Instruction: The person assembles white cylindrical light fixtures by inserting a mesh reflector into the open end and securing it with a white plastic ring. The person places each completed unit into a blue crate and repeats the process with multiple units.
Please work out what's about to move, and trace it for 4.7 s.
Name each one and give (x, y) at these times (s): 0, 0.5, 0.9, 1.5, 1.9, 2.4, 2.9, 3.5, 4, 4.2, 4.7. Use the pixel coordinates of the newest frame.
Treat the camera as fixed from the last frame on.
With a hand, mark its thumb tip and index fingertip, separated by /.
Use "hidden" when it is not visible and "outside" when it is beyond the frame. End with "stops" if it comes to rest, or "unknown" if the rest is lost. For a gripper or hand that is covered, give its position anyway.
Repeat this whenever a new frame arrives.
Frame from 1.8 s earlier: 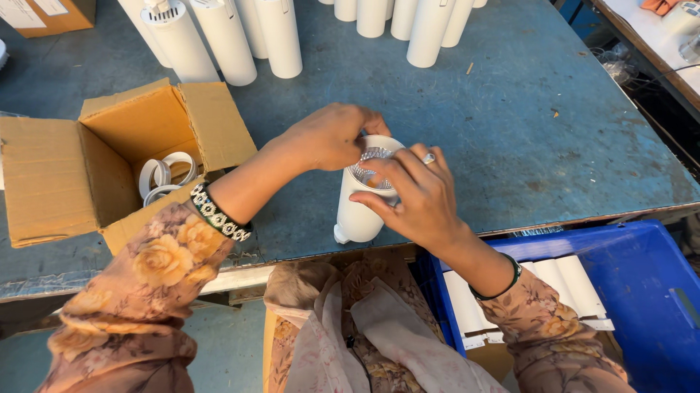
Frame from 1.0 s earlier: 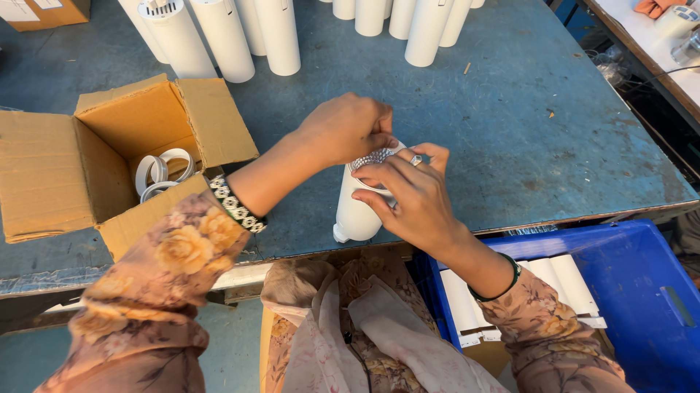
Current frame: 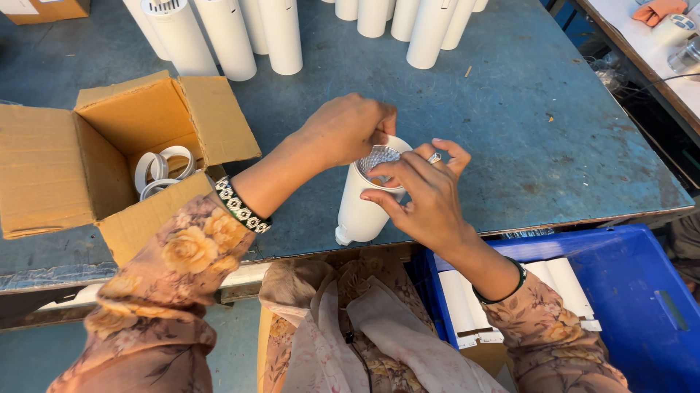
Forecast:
left hand: (378, 145)/(384, 136) (388, 143)/(377, 135) (364, 143)/(378, 137) (379, 140)/(382, 135) (364, 153)/(377, 143) (387, 142)/(381, 136) (377, 146)/(377, 133) (378, 142)/(382, 133) (378, 143)/(383, 137) (387, 152)/(384, 138) (381, 145)/(385, 137)
right hand: (361, 194)/(375, 175) (359, 193)/(366, 162) (362, 197)/(387, 162) (361, 193)/(372, 175) (359, 200)/(383, 185) (364, 195)/(377, 181) (368, 201)/(396, 170) (373, 204)/(402, 170) (373, 203)/(395, 181) (375, 205)/(400, 173) (377, 203)/(402, 175)

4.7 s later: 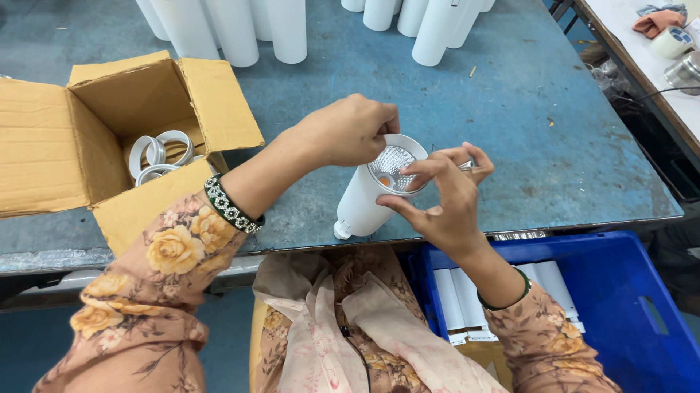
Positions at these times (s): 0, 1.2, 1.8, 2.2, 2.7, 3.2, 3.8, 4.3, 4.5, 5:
right hand: (379, 199)/(406, 173) (378, 200)/(404, 170) (377, 197)/(396, 167) (380, 201)/(406, 168) (377, 201)/(399, 173) (377, 196)/(396, 182) (378, 199)/(400, 183) (377, 199)/(400, 181) (378, 200)/(400, 175) (372, 200)/(395, 182)

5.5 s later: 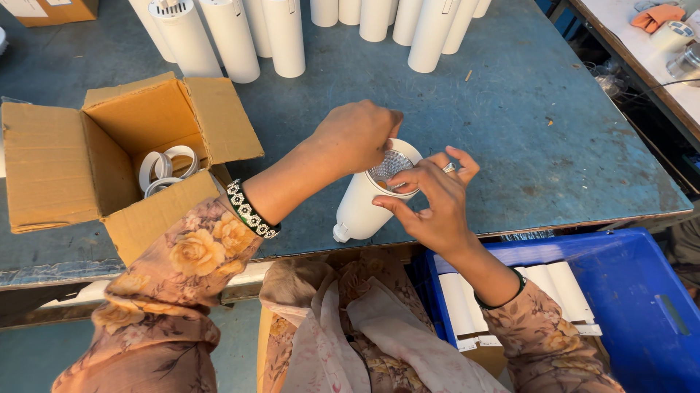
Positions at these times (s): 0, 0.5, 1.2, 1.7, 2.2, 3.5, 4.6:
white cylindrical light fixture: (373, 193) (372, 194) (373, 190) (369, 196) (367, 194) (388, 201) (362, 195)
left hand: (383, 151)/(386, 137) (396, 144)/(380, 138) (367, 156)/(385, 132) (405, 191)/(405, 153) (398, 198)/(399, 166) (407, 205)/(421, 178) (342, 217)/(384, 158)
right hand: (374, 200)/(393, 185) (370, 196)/(389, 185) (367, 203)/(402, 144) (364, 210)/(384, 153) (361, 222)/(377, 162) (370, 236)/(392, 184) (353, 226)/(385, 177)

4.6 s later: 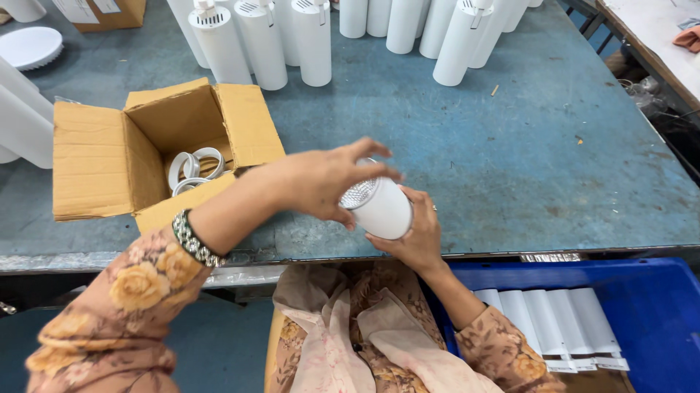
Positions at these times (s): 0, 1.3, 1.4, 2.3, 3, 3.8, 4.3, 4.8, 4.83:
white cylindrical light fixture: (378, 203) (380, 210) (376, 210) (396, 208) (418, 211) (439, 277) outside (525, 370) (519, 364)
white plastic ring: hidden hidden hidden (289, 124) (205, 162) hidden hidden hidden hidden
left hand: (357, 224)/(401, 168) (373, 211)/(381, 143) (368, 210)/(388, 132) (288, 137)/(278, 92) (216, 158)/(193, 132) (365, 240)/(375, 212) (470, 275)/(484, 247) (467, 280)/(497, 251) (468, 279)/(498, 250)
right hand: (368, 233)/(402, 187) (373, 242)/(401, 193) (373, 242)/(400, 193) (383, 242)/(415, 195) (403, 243)/(432, 199) (417, 308)/(451, 259) (569, 389)/outside (502, 378)/(541, 381) (498, 376)/(538, 375)

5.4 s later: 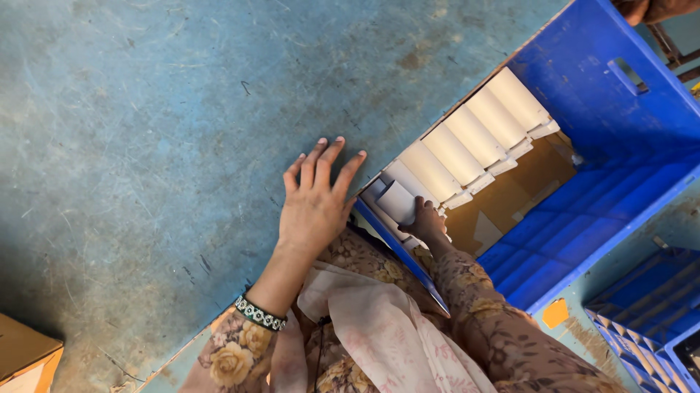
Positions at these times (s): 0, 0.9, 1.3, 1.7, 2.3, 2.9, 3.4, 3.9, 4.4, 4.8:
white cylindrical light fixture: outside outside outside outside outside outside outside (135, 64) (101, 281) (111, 298)
left hand: (355, 198)/(361, 153) (354, 193)/(365, 149) (368, 195)/(375, 145) (267, 256)/(244, 226) (137, 340)/(137, 326) (190, 313)/(186, 332) (168, 323)/(166, 341) (145, 328)/(148, 323) outside (112, 376)/outside
right hand: (399, 231)/(418, 199) (384, 192)/(400, 181) (381, 195)/(397, 183) (409, 182)/(406, 191) (238, 220)/(255, 217) outside outside (184, 80)/(173, 52) (200, 245)/(165, 197) outside

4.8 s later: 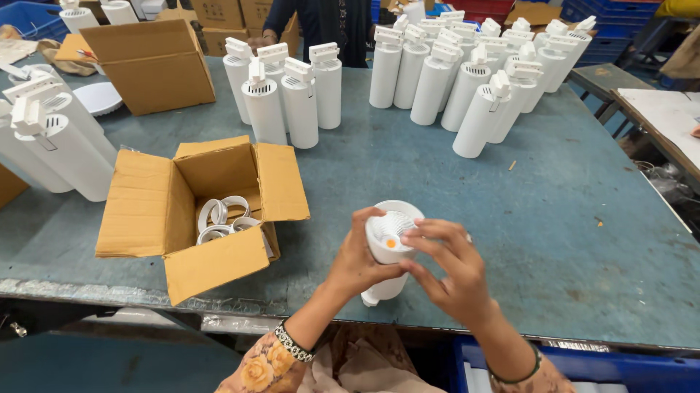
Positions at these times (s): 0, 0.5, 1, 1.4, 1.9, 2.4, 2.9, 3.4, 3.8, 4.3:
left hand: (407, 266)/(377, 214) (411, 261)/(383, 212) (404, 200)/(396, 188) (408, 205)/(399, 199) (396, 208)/(409, 201) (416, 203)/(399, 195) (388, 212)/(393, 203) (419, 205)/(409, 200) (394, 227)/(403, 206) (427, 214)/(412, 202)
right hand: (406, 263)/(412, 245) (408, 243)/(413, 235) (405, 246)/(407, 233) (406, 254)/(403, 237) (398, 260)/(425, 246) (400, 248)/(401, 231) (403, 257)/(422, 236) (406, 254)/(406, 235) (408, 260)/(425, 234) (400, 257)/(411, 242)

